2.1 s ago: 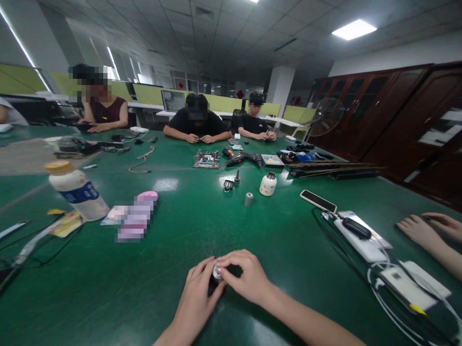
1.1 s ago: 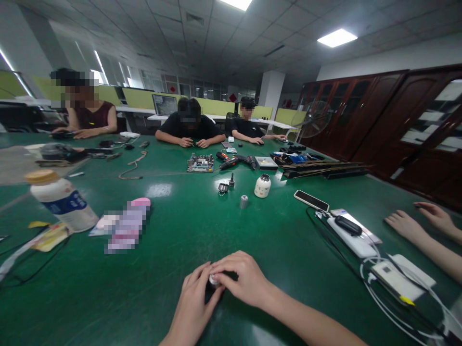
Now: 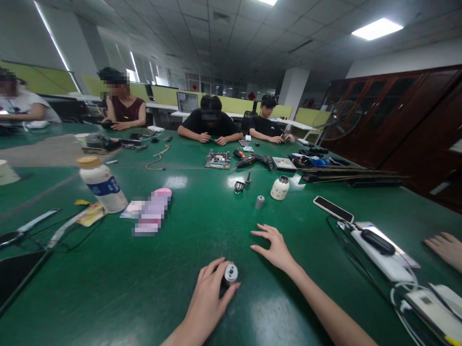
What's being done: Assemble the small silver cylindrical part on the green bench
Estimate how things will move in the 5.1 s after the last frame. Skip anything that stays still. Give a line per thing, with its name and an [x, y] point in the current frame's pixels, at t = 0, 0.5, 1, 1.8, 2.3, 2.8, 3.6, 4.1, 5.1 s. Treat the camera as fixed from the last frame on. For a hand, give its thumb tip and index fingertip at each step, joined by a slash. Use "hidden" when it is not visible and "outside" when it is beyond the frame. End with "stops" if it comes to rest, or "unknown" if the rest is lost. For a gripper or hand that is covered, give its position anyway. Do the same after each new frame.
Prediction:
right hand: [252, 246]/[251, 235] [244, 249]/[240, 243] [247, 247]/[242, 243] [232, 270]/[229, 269] [236, 268]/[234, 259] [248, 244]/[246, 243] [232, 273]/[227, 278] [236, 275]/[230, 273] [251, 244]/[250, 243]

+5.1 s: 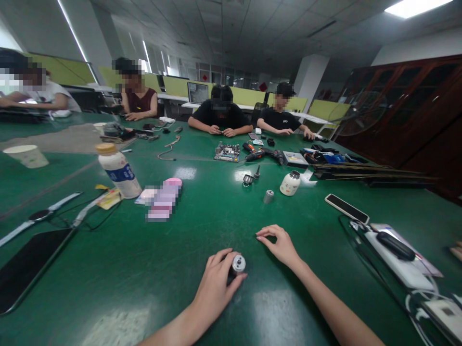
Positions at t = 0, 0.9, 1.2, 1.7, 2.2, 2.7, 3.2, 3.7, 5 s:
tiny screw: [257, 236] hidden hidden [258, 231] [248, 245] hidden hidden hidden hidden
left hand: [239, 274]/[241, 259] [238, 273]/[242, 258] [238, 273]/[241, 258] [239, 275]/[240, 259] [240, 275]/[241, 258] [238, 273]/[240, 259] [241, 274]/[241, 252] [234, 258]/[238, 253] [235, 263]/[240, 257]
right hand: [258, 236]/[257, 236] [240, 261]/[240, 261] [240, 263]/[239, 256] [259, 235]/[258, 233] [250, 246]/[250, 246] [240, 262]/[237, 265] [252, 245]/[244, 242] [242, 279]/[232, 259] [237, 278]/[232, 260]

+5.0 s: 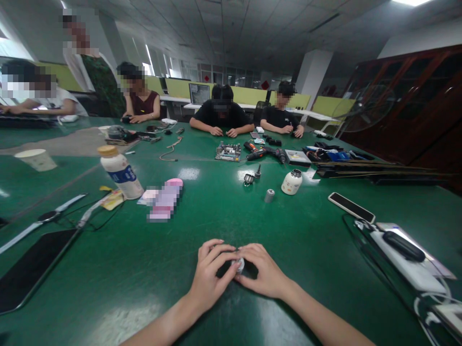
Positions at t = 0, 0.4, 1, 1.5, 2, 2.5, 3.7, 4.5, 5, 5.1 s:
small silver cylindrical part: [240, 265] [238, 263] [237, 264] [238, 264] [240, 265] [239, 265] [235, 237] stops
left hand: [235, 263]/[240, 258] [233, 264]/[234, 259] [218, 239]/[221, 235] [231, 253]/[233, 250] [237, 261]/[241, 257] [236, 264]/[246, 255] [225, 229]/[229, 223] [236, 237]/[241, 230] [238, 244]/[237, 229] [238, 244]/[238, 229]
right hand: [237, 279]/[232, 261] [238, 278]/[232, 261] [237, 280]/[231, 259] [236, 280]/[232, 260] [236, 278]/[232, 259] [236, 280]/[234, 263] [232, 249]/[233, 231] [237, 247]/[235, 229] [245, 230]/[241, 225] [239, 232]/[239, 224]

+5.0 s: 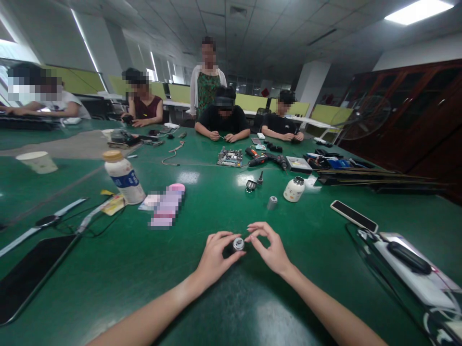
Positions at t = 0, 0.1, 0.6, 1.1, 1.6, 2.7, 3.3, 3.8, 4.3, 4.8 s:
tiny screw: hidden hidden [253, 223] hidden hidden [247, 229] hidden hidden [255, 221] [246, 232]
right hand: [249, 239]/[245, 233] [244, 241]/[243, 232] [254, 227]/[255, 223] [241, 239]/[241, 234] [239, 242]/[237, 240] [248, 231]/[248, 228] [240, 241]/[239, 239] [239, 242]/[242, 239] [255, 225]/[256, 225] [247, 232]/[249, 233]

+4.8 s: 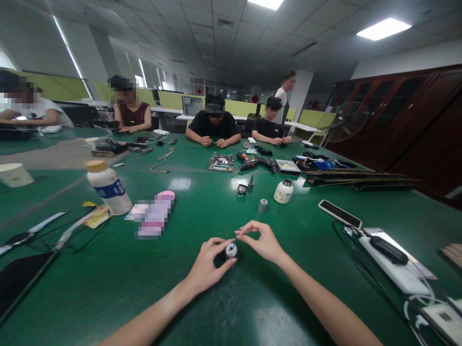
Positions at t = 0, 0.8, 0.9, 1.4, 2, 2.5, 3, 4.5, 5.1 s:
tiny screw: [237, 236] [244, 234] [245, 234] [248, 232] hidden hidden hidden hidden hidden
left hand: [233, 261]/[235, 242] [235, 262]/[237, 245] [235, 261]/[237, 247] [235, 262]/[237, 242] [235, 262]/[237, 246] [235, 263]/[236, 247] [235, 263]/[237, 243] [233, 251]/[235, 248] [214, 235]/[215, 234]
right hand: [238, 237]/[240, 237] [233, 246]/[234, 239] [232, 250]/[231, 245] [249, 230]/[250, 229] [231, 250]/[232, 249] [231, 250]/[230, 246] [250, 231]/[248, 232] [240, 241]/[231, 242] [240, 245]/[229, 246]

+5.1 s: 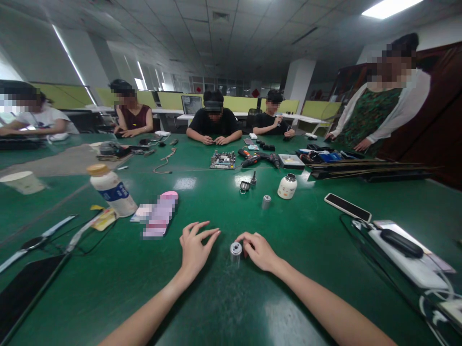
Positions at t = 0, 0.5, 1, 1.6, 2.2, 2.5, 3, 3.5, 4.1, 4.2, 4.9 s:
small silver cylindrical part: [235, 252] [236, 251] [237, 250] [235, 245] [235, 244] [235, 245] [235, 248] [233, 248] [235, 246] [236, 250] [232, 299]
left hand: [217, 234]/[218, 232] [232, 247]/[235, 244] [234, 249]/[238, 245] [240, 257]/[236, 242] [240, 261]/[237, 249] [240, 260]/[236, 247] [241, 259]/[237, 244] [240, 258]/[235, 246] [241, 259]/[237, 243] [241, 264]/[237, 249] [239, 316]/[239, 299]
right hand: [243, 242]/[233, 244] [242, 243]/[234, 245] [240, 244]/[233, 242] [235, 251]/[230, 242] [246, 235]/[241, 230] [249, 231]/[245, 228] [251, 229]/[248, 223] [250, 229]/[247, 228] [247, 230]/[241, 228] [240, 240]/[235, 237] [234, 306]/[227, 294]

